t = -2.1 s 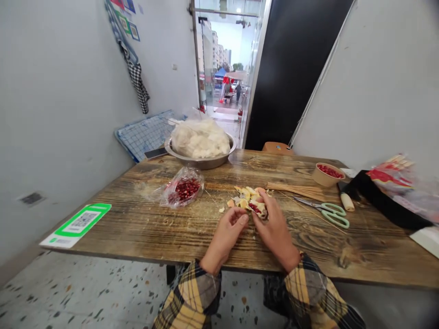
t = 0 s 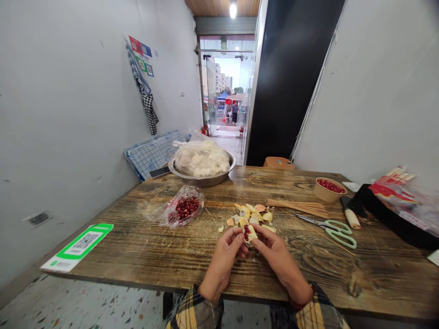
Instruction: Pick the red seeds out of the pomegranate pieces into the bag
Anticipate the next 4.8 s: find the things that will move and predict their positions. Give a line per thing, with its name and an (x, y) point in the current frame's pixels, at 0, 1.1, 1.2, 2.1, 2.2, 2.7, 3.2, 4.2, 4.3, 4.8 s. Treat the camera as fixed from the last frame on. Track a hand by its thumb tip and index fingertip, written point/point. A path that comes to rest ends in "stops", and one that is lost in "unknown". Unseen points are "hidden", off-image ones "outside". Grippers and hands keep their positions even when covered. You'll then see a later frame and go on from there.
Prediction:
pomegranate piece with red seeds: (250, 233) (251, 232) (251, 233) (253, 239) (252, 241) (260, 236) (257, 232) stops
white pomegranate membrane scrap: hidden hidden hidden (242, 235) (240, 236) (231, 233) (222, 230) stops
left hand: (246, 234)/(247, 233) (249, 237)/(249, 238) (248, 237)/(249, 239) (237, 234)/(238, 240) (235, 232)/(236, 239) (231, 234)/(232, 228) (249, 240)/(250, 234) (252, 240)/(252, 241) stops
right hand: (253, 240)/(249, 224) (254, 239)/(252, 223) (254, 239)/(252, 223) (258, 239)/(250, 229) (259, 238)/(251, 232) (265, 234)/(256, 233) (262, 236)/(258, 223) (256, 237)/(252, 224) stops

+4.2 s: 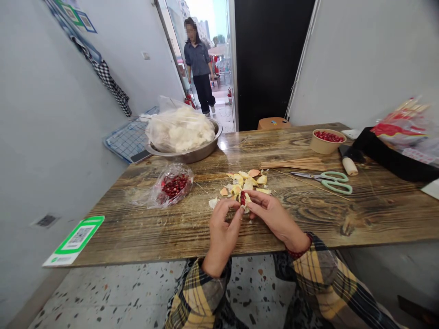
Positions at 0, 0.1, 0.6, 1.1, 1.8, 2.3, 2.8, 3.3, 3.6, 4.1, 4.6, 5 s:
left hand: (242, 209)/(242, 209) (242, 209)/(241, 210) (241, 210)/(240, 211) (241, 207)/(239, 206) (240, 206)/(241, 208) (238, 205)/(238, 205) (239, 204)/(239, 205) (239, 206)/(242, 205) (232, 204)/(234, 204) (232, 203)/(232, 205) (233, 204)/(236, 206) (237, 205)/(236, 209)

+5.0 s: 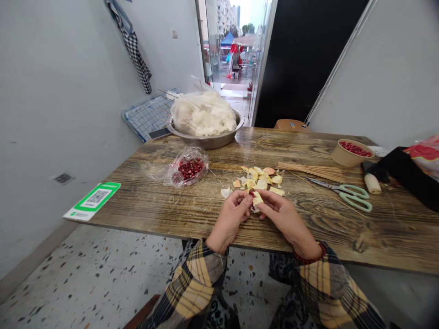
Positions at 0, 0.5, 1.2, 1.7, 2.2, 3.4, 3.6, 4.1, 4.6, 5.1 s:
left hand: (254, 196)/(250, 200) (254, 197)/(251, 201) (246, 193)/(249, 199) (245, 193)/(245, 200) (248, 196)/(245, 200) (252, 197)/(246, 195) (253, 198)/(246, 197) (252, 199)/(246, 197) (247, 197)/(241, 196) (243, 196)/(237, 196)
right hand: (257, 206)/(255, 191) (257, 205)/(254, 191) (260, 202)/(254, 190) (259, 205)/(252, 192) (256, 207)/(250, 194) (263, 200)/(261, 187) (262, 199)/(261, 190) (264, 200)/(258, 198) (262, 202)/(256, 201) (261, 204)/(257, 204)

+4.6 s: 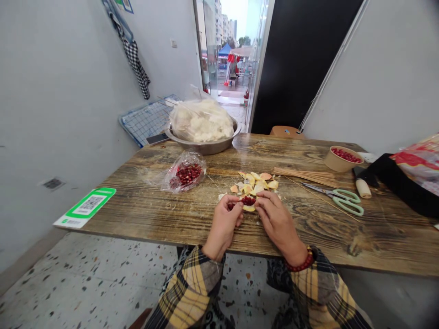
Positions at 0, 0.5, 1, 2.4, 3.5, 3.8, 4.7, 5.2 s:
handful of red pomegranate seeds: (230, 207) (227, 205) (229, 205) hidden hidden (243, 214) stops
left hand: (245, 203)/(239, 201) (240, 201)/(235, 201) (242, 201)/(237, 200) (254, 207)/(248, 207) (254, 206)/(250, 208) (247, 202)/(248, 206) stops
right hand: (259, 207)/(253, 206) (259, 209)/(254, 209) (268, 202)/(260, 197) (260, 205)/(255, 195) (259, 207)/(256, 197) (259, 206)/(255, 199) stops

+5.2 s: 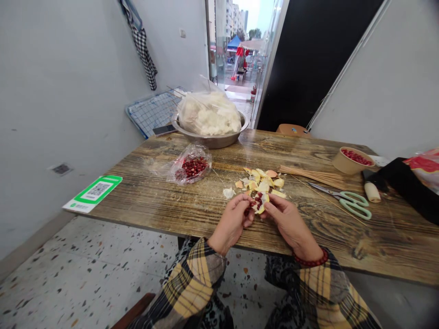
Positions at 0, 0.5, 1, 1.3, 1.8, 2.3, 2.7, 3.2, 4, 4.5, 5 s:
right hand: (262, 204)/(258, 196) (261, 207)/(258, 196) (264, 204)/(259, 198) (266, 201)/(259, 197) (264, 201)/(256, 200) (265, 202)/(258, 201) (263, 200)/(254, 199) (269, 200)/(260, 195) (265, 204)/(256, 200) (262, 203)/(252, 200) (261, 202)/(251, 202)

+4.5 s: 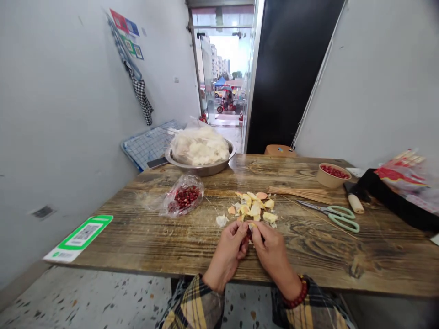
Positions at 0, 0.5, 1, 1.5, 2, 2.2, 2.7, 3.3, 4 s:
handful of red pomegranate seeds: hidden hidden (244, 238) (239, 231) (242, 238) (243, 236) (242, 238) (235, 234) (195, 197)
left hand: (248, 222)/(247, 233) (250, 224)/(246, 232) (248, 226)/(247, 229) (253, 227)/(247, 233) (247, 226)/(246, 231) (245, 222)/(246, 230) (247, 225)/(246, 229) (238, 223)/(241, 229) (197, 190)/(197, 193)
right hand: (254, 229)/(245, 227) (253, 228)/(245, 229) (256, 227)/(248, 226) (257, 227)/(248, 228) (257, 227)/(255, 239) (257, 226)/(256, 238) (258, 225)/(260, 238) (259, 223)/(259, 234) (259, 227)/(258, 238)

